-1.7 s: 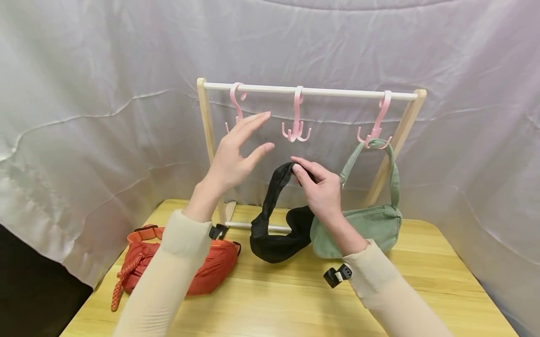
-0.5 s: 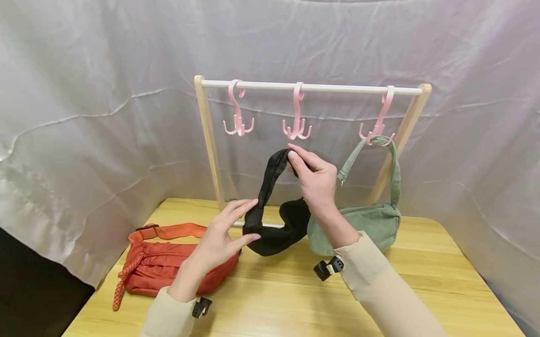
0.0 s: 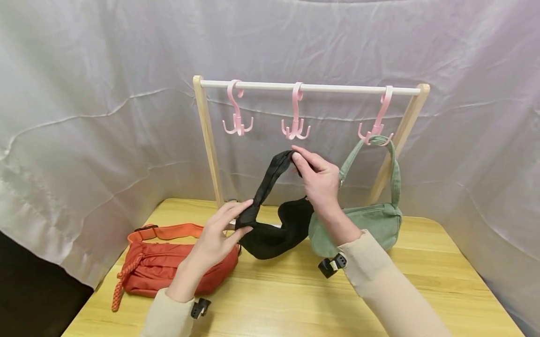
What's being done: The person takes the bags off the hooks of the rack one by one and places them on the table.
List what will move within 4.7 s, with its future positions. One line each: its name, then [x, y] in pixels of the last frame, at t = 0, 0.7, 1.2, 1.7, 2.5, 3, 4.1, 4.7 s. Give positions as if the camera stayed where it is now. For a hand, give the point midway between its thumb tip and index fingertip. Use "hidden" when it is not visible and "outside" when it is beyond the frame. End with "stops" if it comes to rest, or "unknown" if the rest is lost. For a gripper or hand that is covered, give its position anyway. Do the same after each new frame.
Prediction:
black crescent bag: [273, 238] [260, 235] [256, 244] [254, 256] [256, 259] [266, 257] [287, 266] [297, 280]
left hand: [253, 217] [232, 207] [229, 208] [227, 214] [225, 210] [224, 212] [236, 221] [250, 231]
right hand: [295, 150] [294, 167] [288, 188] [300, 205] [306, 226] [322, 230] [344, 242] [349, 244]

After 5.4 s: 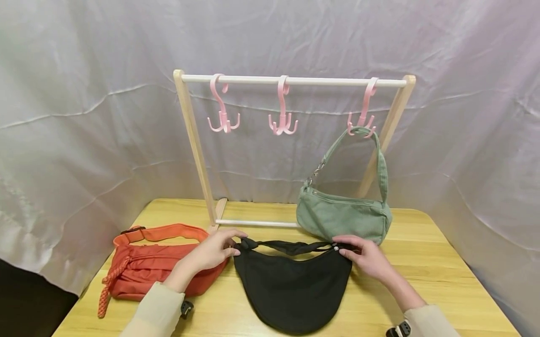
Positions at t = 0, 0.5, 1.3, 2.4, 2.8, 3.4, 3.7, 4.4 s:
left hand: [245, 244] [244, 248] [243, 252] [251, 234] [256, 217] [270, 198] [282, 188] [294, 170]
right hand: [337, 245] [336, 251] [335, 255] [343, 245] [354, 236] [386, 212] [396, 193] [394, 152]

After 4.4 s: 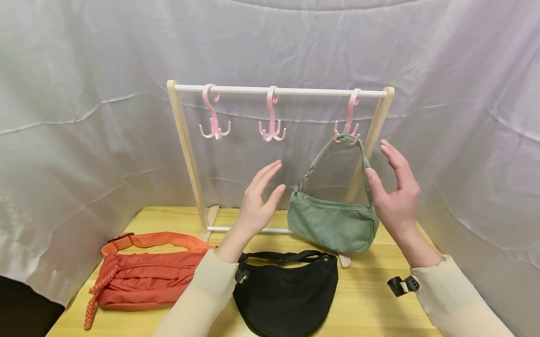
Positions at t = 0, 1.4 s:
left hand: [284, 175] [310, 158]
right hand: [376, 157] [357, 97]

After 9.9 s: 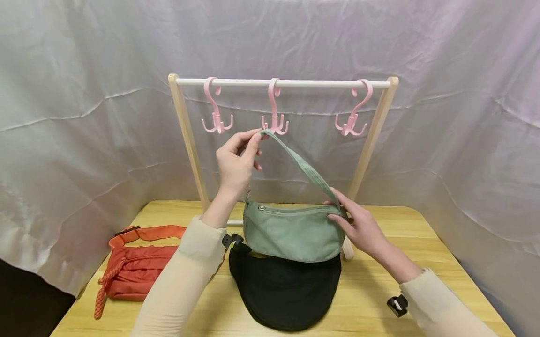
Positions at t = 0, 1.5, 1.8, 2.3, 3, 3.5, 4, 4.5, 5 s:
green shoulder bag: [294, 232] [311, 223] [313, 222] [316, 221] [312, 225] [313, 231] [320, 240] [332, 249] [346, 255]
left hand: [263, 133] [257, 167] [261, 179] [267, 194] [266, 179] [268, 190] [276, 200] [289, 210] [304, 215]
right hand: [332, 204] [352, 195] [354, 195] [356, 191] [351, 195] [354, 201] [364, 209] [377, 219] [388, 223]

